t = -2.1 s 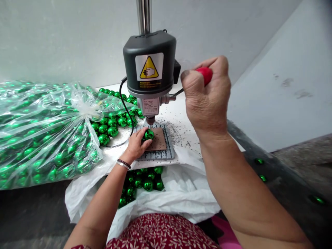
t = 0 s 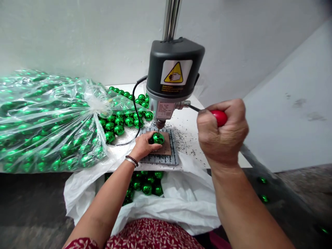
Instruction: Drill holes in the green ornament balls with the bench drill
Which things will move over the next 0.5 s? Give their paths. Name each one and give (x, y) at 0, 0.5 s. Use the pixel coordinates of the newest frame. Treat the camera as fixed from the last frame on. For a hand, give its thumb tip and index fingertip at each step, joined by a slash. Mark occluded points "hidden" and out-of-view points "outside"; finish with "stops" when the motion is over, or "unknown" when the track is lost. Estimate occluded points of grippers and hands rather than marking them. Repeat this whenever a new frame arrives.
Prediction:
drill feed lever with red knob: (217, 118) (208, 130)
right hand: (204, 110)/(207, 115) (197, 123)/(200, 125)

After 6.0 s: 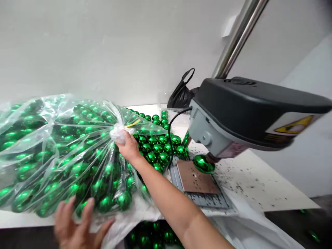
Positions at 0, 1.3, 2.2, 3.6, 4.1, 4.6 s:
clear plastic bag of green balls: (70, 158) (64, 159) (62, 161) stops
green ornament ball: (204, 164) (204, 164) (204, 164) (204, 177) (232, 209) outside
green ornament ball: hidden hidden (188, 157) (189, 153) (194, 158) (191, 240)
left hand: (111, 212)/(101, 196) (122, 159)/(123, 157) (186, 169)/(185, 154) (187, 158)/(188, 150) (196, 166)/(190, 154) outside/(180, 213)
right hand: (116, 144)/(122, 130) (162, 201)/(158, 192) (232, 206)/(222, 196) (199, 180)/(197, 169) (241, 197)/(213, 194) outside/(200, 237)

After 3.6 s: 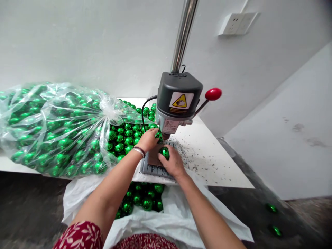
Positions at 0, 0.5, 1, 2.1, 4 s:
green ornament ball: (164, 153) (171, 170) (153, 200) hidden hidden
green ornament ball: (158, 136) (161, 139) (137, 184) (144, 200) hidden
left hand: (156, 139)/(160, 134) (162, 145)/(160, 137) (139, 189)/(139, 172) (148, 207)/(143, 184) unknown
right hand: (159, 154)/(163, 148) (177, 161)/(165, 163) (151, 202)/(150, 190) unknown

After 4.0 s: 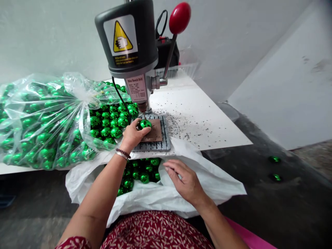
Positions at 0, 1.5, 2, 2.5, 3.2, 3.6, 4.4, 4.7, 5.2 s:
drill feed lever with red knob: (179, 20) (179, 20) (179, 20) (181, 35) (183, 56) (184, 61) (185, 69) (184, 82) (182, 94)

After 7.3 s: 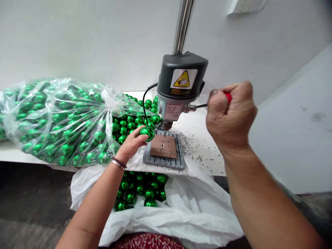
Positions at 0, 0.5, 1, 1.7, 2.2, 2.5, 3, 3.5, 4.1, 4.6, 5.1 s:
drill feed lever with red knob: (226, 99) (225, 99) (223, 98) (223, 98) (223, 98) (222, 110) (217, 121) (207, 137) (228, 90) (228, 92) (226, 94)
green ornament ball: (147, 133) (153, 140) (157, 140) (160, 139) (164, 141) (164, 141) (164, 142) (164, 142) (155, 168) hidden hidden
green ornament ball: hidden hidden hidden hidden hidden hidden hidden hidden hidden (138, 146) (146, 144)
left hand: (148, 136)/(147, 127) (158, 145)/(156, 134) (161, 141)/(157, 136) (163, 140)/(159, 133) (168, 146)/(162, 134) (168, 147)/(163, 135) (168, 147)/(164, 136) (168, 147)/(164, 135) (152, 157)/(151, 145) (139, 151)/(140, 139) (149, 146)/(147, 136)
right hand: (214, 92)/(218, 97) (213, 92)/(215, 97) (213, 89)/(213, 95) (214, 88)/(213, 95) (213, 90)/(212, 96) (211, 101)/(213, 105) (207, 114)/(210, 117) (201, 127)/(204, 129) (212, 84)/(219, 89) (212, 85)/(218, 90) (214, 86)/(217, 92)

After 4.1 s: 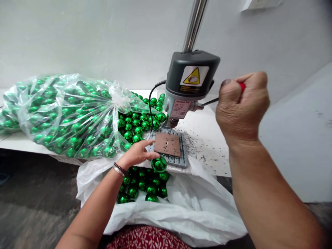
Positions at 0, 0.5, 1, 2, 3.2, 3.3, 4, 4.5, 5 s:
drill feed lever with red knob: (240, 88) (239, 89) (238, 91) (237, 91) (239, 74) (239, 75) (239, 92) (233, 111) (228, 120)
green ornament ball: hidden (142, 142) (150, 140) (164, 136) (164, 137) (165, 137) (169, 139) stops
left hand: (156, 153)/(155, 141) (143, 147)/(144, 135) (153, 142)/(152, 133) (168, 138)/(164, 130) (169, 138)/(162, 132) (170, 141)/(164, 132) (172, 145)/(167, 133) (172, 145)/(167, 133) (172, 146)/(169, 135)
right hand: (223, 82)/(230, 87) (223, 82)/(229, 88) (226, 83)/(228, 89) (227, 81)/(225, 88) (224, 68)/(240, 75) (225, 68)/(240, 75) (224, 84)/(232, 91) (221, 103)/(224, 108) (216, 113)/(220, 115)

